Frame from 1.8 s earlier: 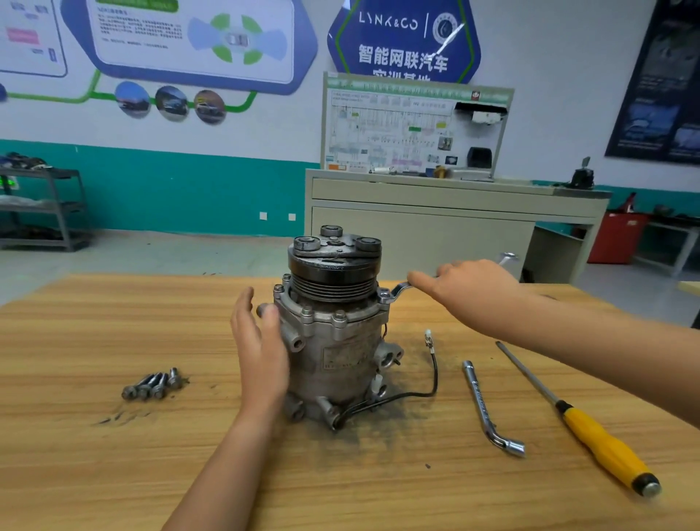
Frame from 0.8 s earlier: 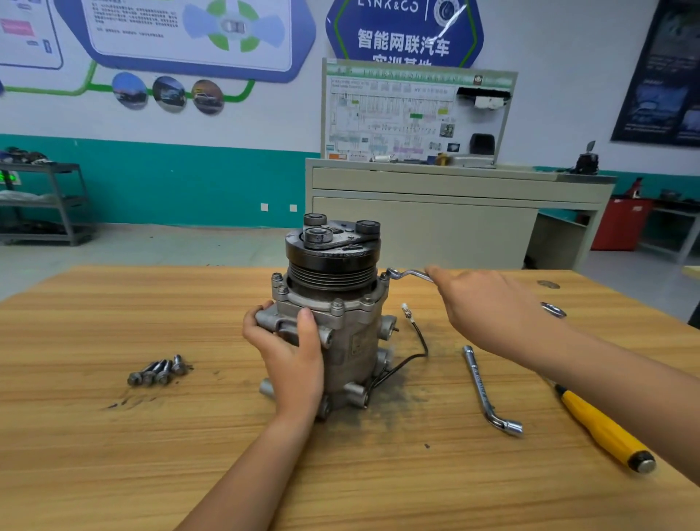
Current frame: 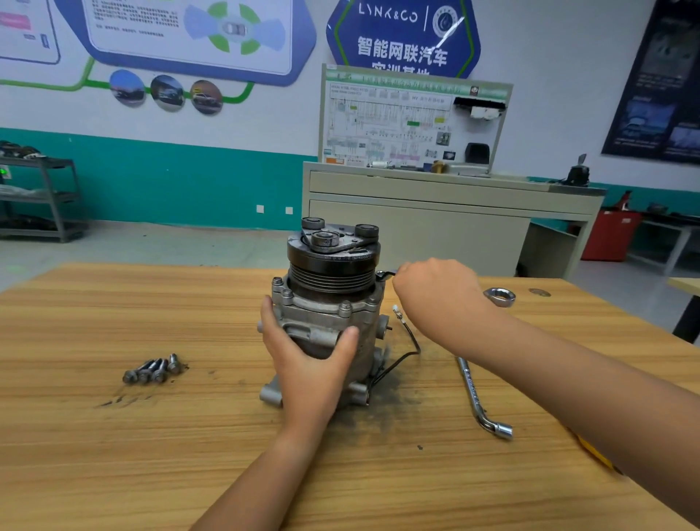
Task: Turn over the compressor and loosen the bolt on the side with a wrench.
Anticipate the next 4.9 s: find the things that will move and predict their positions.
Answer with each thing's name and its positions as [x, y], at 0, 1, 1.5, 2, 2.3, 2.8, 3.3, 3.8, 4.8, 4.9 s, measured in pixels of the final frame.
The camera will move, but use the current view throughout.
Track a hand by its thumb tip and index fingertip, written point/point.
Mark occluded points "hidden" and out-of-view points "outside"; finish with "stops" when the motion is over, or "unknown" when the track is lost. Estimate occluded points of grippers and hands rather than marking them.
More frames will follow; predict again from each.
silver offset ring wrench: [392, 275] [391, 272] [429, 292] [397, 286] [411, 285] [394, 268] [428, 291] [399, 287] [400, 273] [393, 270]
left hand: [352, 323]/[266, 289] [292, 309]/[269, 275] [293, 307]/[270, 278] [288, 301]/[267, 278] [282, 302]/[267, 275] stops
right hand: [422, 289]/[409, 286] [403, 260]/[382, 251] [465, 308]/[433, 277] [434, 300]/[408, 277] [430, 283]/[411, 268] [403, 257]/[383, 241] [453, 300]/[421, 266] [436, 293]/[415, 283] [427, 268]/[406, 259] [411, 261]/[391, 252]

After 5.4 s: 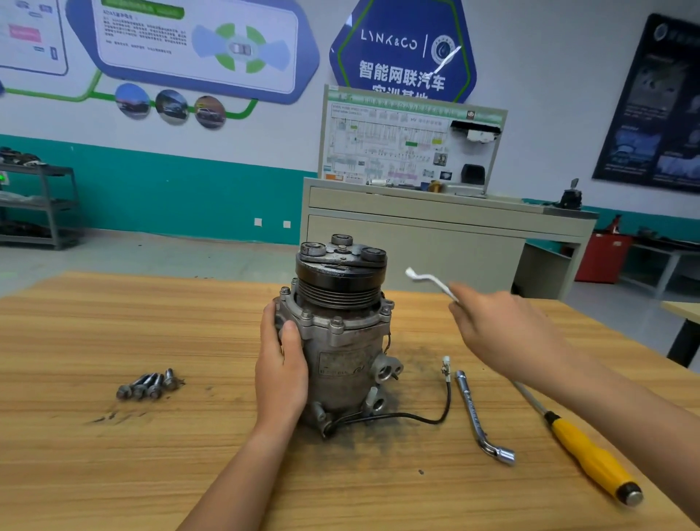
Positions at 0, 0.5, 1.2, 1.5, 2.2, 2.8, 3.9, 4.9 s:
silver offset ring wrench: [443, 286] [406, 308] [405, 307] [420, 301] [433, 286] [407, 312] [427, 295] [422, 309]
right hand: [446, 296]/[440, 286] [441, 316]/[415, 301] [443, 315]/[415, 285] [450, 301]/[431, 288] [470, 308]/[431, 260] [447, 330]/[420, 306] [442, 310]/[442, 302] [460, 318]/[444, 313]

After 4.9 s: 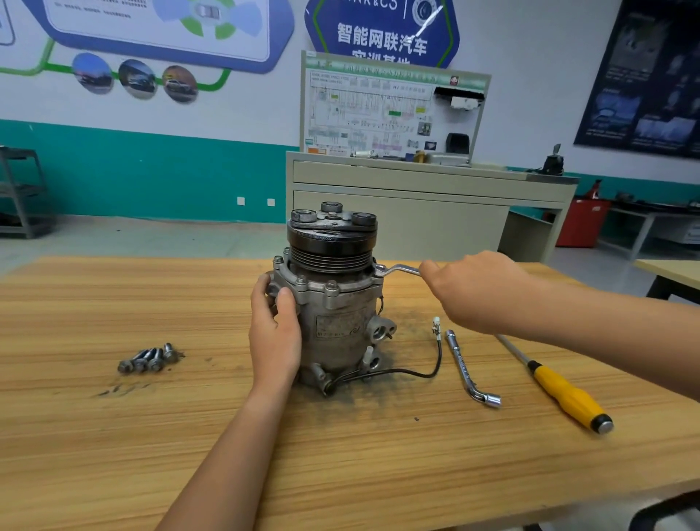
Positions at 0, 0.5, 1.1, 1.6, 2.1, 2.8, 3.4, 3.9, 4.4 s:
silver offset ring wrench: [413, 270] [383, 254] [436, 279] [406, 270] [412, 262] [436, 234] [400, 268] [396, 252] [443, 220]
right hand: [450, 277]/[434, 273] [390, 240]/[370, 235] [431, 286]/[424, 280] [445, 279]/[426, 267] [439, 260]/[424, 257] [433, 244]/[431, 243] [436, 275]/[416, 263] [416, 243]/[403, 240] [435, 239]/[438, 240]

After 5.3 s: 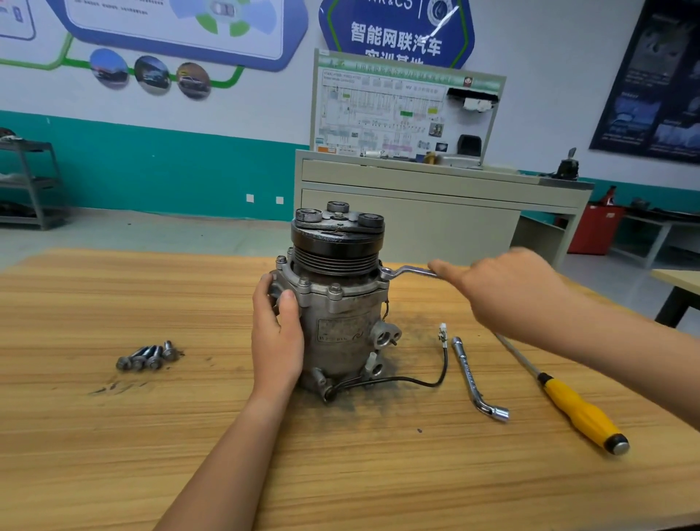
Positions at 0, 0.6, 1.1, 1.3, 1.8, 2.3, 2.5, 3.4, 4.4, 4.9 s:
silver offset ring wrench: [425, 272] [452, 201] [425, 285] [415, 275] [419, 265] [393, 231] [410, 236] [416, 272] [433, 271] [406, 271]
right hand: [466, 273]/[418, 245] [439, 222]/[436, 186] [453, 297]/[410, 260] [457, 285]/[427, 265] [450, 261]/[439, 258] [397, 226]/[395, 223] [412, 249]/[409, 231] [447, 277]/[439, 274] [447, 276]/[418, 248] [432, 285]/[430, 285]

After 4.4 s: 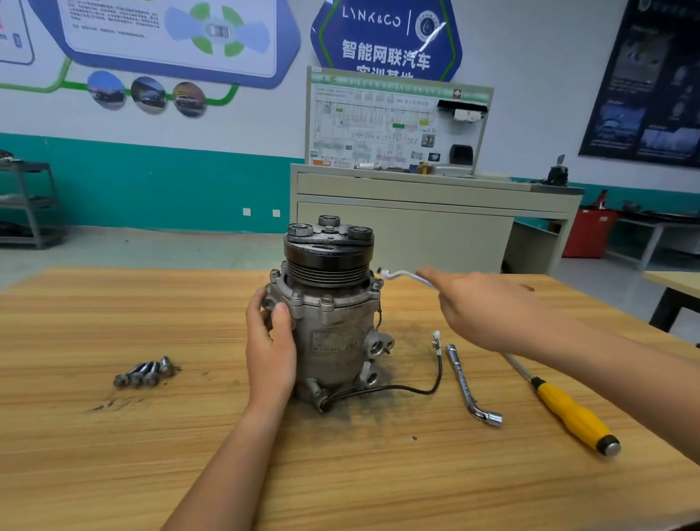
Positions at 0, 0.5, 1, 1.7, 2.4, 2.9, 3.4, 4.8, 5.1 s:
silver offset ring wrench: [422, 280] [395, 281] [377, 264] [407, 287] [390, 262] [445, 216] [407, 284] [430, 217] [422, 278]
right hand: [436, 284]/[407, 259] [421, 294]/[419, 294] [383, 253]/[368, 240] [439, 296]/[410, 274] [414, 253]/[389, 242] [441, 236]/[426, 209] [443, 285]/[399, 255] [418, 232]/[414, 216] [451, 297]/[419, 253]

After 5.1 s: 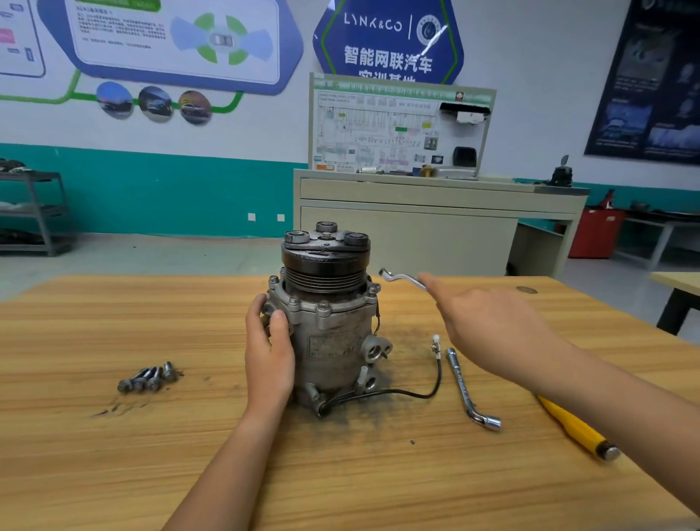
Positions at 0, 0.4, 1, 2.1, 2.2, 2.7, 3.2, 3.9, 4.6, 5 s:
silver offset ring wrench: [418, 282] [393, 287] [388, 273] [414, 284] [422, 285] [407, 287] [382, 265] [413, 283] [392, 285] [392, 285]
left hand: [273, 308]/[264, 288] [273, 308]/[264, 288] [274, 308]/[265, 287] [275, 308]/[265, 288] [274, 308]/[264, 287] [275, 307]/[265, 287] [274, 307]/[264, 286] [273, 318]/[246, 289] [297, 327]/[272, 286] [323, 330]/[309, 289]
right hand: [447, 301]/[414, 258] [435, 291]/[409, 282] [409, 270]/[404, 277] [443, 288]/[424, 282] [441, 288]/[427, 286] [410, 298]/[421, 296] [395, 253]/[381, 249] [423, 286]/[413, 273] [430, 310]/[413, 300] [430, 298]/[413, 296]

